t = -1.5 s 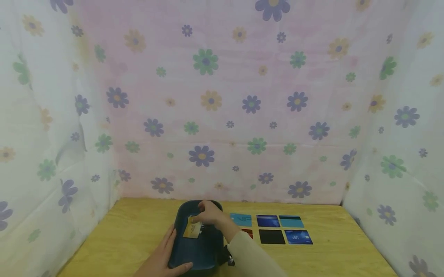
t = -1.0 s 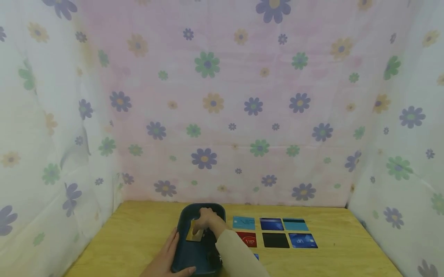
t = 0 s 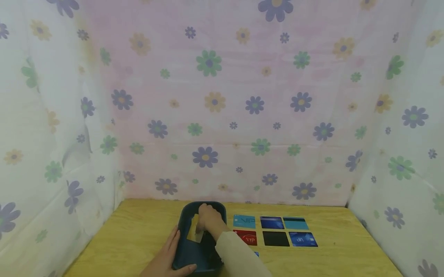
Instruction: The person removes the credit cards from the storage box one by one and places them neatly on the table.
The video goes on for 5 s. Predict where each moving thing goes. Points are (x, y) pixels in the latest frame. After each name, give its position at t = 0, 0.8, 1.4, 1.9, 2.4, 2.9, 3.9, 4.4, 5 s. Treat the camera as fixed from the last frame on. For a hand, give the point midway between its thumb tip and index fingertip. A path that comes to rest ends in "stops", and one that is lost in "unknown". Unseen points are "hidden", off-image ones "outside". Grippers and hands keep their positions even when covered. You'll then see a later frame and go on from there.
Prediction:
gold card with printed logo: (197, 230) (199, 237) (200, 233) (206, 233) (211, 234) (217, 236) (236, 238) (247, 240) (265, 248)
right hand: (195, 223) (196, 228) (198, 227) (204, 227) (208, 229) (216, 231) (234, 232) (247, 236) (264, 243)

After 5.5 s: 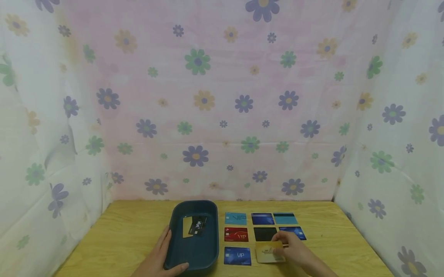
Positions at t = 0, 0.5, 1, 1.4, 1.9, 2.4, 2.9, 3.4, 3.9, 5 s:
right hand: (267, 246) (268, 251) (267, 250) (267, 250) (268, 250) (266, 243) (248, 231) (223, 224) (200, 216) (189, 223)

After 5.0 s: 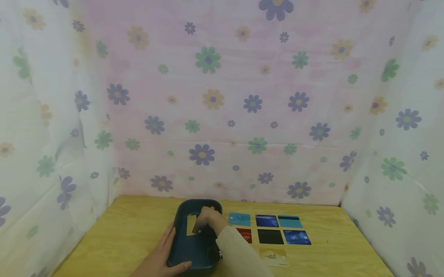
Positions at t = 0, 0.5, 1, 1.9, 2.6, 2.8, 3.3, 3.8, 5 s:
black VIP card: (198, 226) (194, 232) (191, 238) (185, 253) (186, 252) (187, 251) (190, 248) (199, 245) (226, 240)

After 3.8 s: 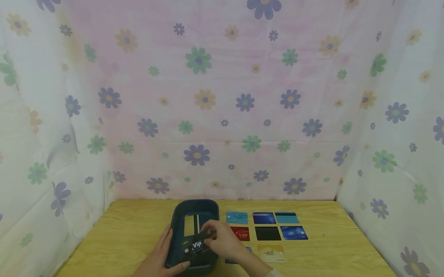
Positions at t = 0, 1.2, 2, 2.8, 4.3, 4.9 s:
black VIP card: (196, 245) (223, 239) (247, 241) (286, 248) (302, 251) (302, 252)
right hand: (198, 237) (225, 233) (250, 236) (287, 241) (301, 246) (300, 248)

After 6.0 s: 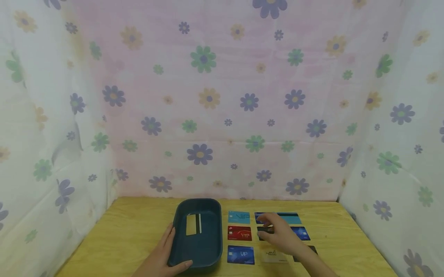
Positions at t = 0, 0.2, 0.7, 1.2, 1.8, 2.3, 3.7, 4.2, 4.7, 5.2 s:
gold card with black magnetic stripe: (194, 224) (194, 224) (194, 224) (194, 224) (193, 225) (193, 225) (198, 227) (199, 229) (210, 227) (225, 231)
right hand: (252, 227) (236, 226) (204, 218) (186, 207) (188, 219) (189, 223) (194, 216) (197, 219) (209, 219) (225, 224)

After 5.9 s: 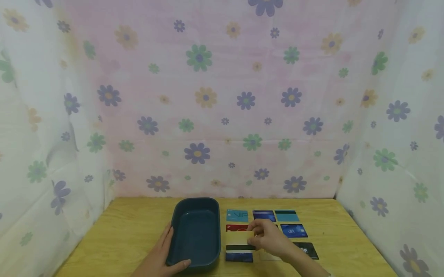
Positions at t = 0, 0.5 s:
gold card with black magnetic stripe: (240, 240) (241, 268)
right hand: (242, 237) (243, 262)

